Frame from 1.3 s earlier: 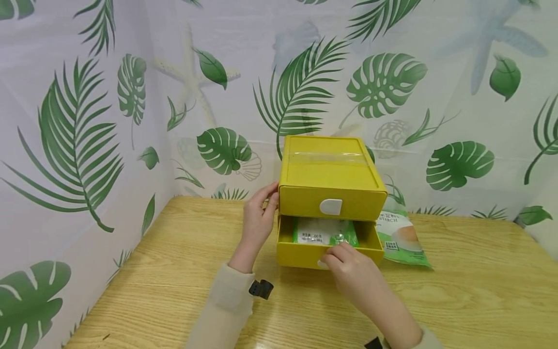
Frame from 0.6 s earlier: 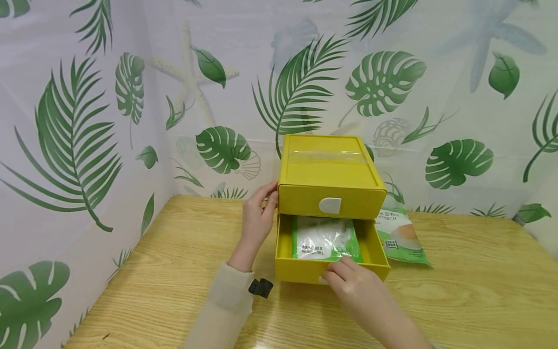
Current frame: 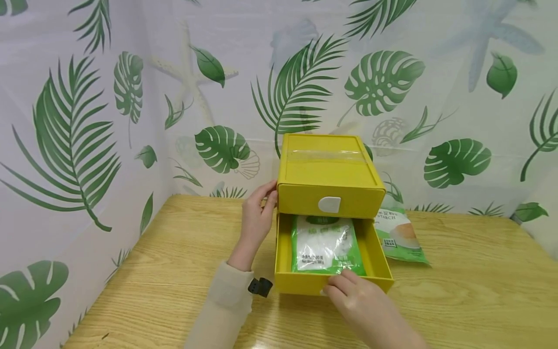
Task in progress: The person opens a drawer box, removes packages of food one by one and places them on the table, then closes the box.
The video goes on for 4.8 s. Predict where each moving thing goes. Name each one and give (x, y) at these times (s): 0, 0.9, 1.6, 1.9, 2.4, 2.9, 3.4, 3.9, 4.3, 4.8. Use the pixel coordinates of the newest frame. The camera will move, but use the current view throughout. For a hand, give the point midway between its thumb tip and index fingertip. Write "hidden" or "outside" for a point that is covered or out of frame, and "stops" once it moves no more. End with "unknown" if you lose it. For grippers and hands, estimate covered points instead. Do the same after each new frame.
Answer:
yellow drawer with white tab handle: (321, 278) (320, 290) (321, 292) (328, 293) stops
green and white sugar bag: (326, 244) (326, 244) (326, 244) (326, 244) (326, 244) (326, 244) (324, 253) (324, 253) (317, 253) (312, 252)
right hand: (329, 280) (329, 296) (328, 295) (331, 292) (343, 274) (345, 254) (353, 246) (352, 243) (346, 243) (340, 244)

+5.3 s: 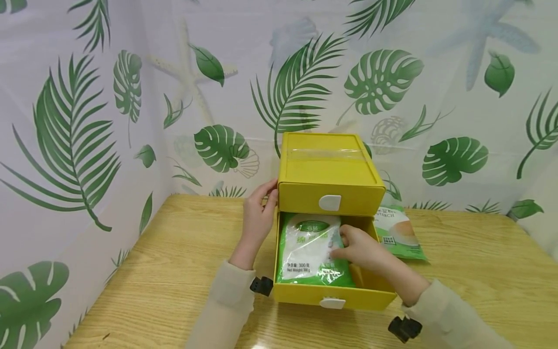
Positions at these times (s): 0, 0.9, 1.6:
green and white sugar bag: (313, 250) (321, 245) (344, 245)
right hand: (337, 242) (341, 227) (361, 226)

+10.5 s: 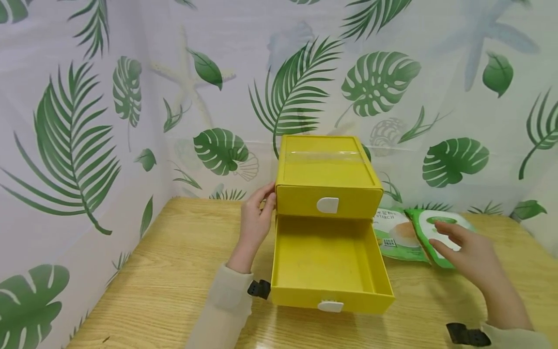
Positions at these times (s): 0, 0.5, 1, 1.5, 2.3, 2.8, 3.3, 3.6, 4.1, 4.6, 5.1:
yellow drawer with white tab handle: (329, 291) (329, 291) (329, 291) (329, 291) (327, 291) (326, 273) (324, 249) (322, 241) (322, 233) (321, 229) (323, 228)
right hand: (427, 226) (402, 216) (391, 223) (352, 272) (330, 307) (331, 283) (326, 257) (325, 245) (324, 233) (324, 230) (319, 251)

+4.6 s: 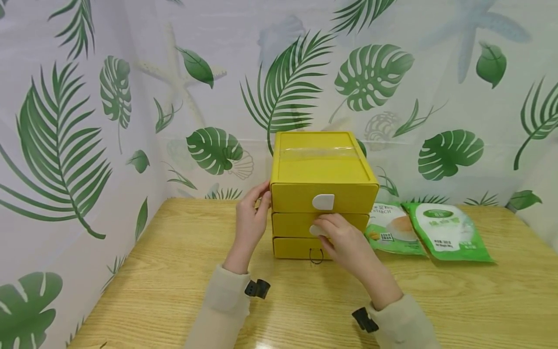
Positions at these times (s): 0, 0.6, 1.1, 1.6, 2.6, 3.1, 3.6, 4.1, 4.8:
yellow drawer with black loop handle: (316, 248) (316, 248) (315, 248) (316, 250) (321, 277) (324, 294) (325, 301) (327, 307) (327, 308)
right hand: (321, 227) (317, 248) (318, 267) (319, 265) (328, 306) (339, 318) (338, 334) (336, 344) (334, 334)

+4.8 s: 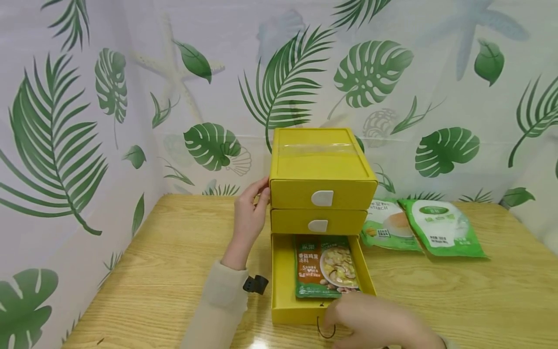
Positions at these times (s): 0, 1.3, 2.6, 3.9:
green and orange soup mix packet: (326, 269) (324, 270) (304, 267) (304, 271)
right hand: (332, 328) (340, 277) (330, 271) (332, 248)

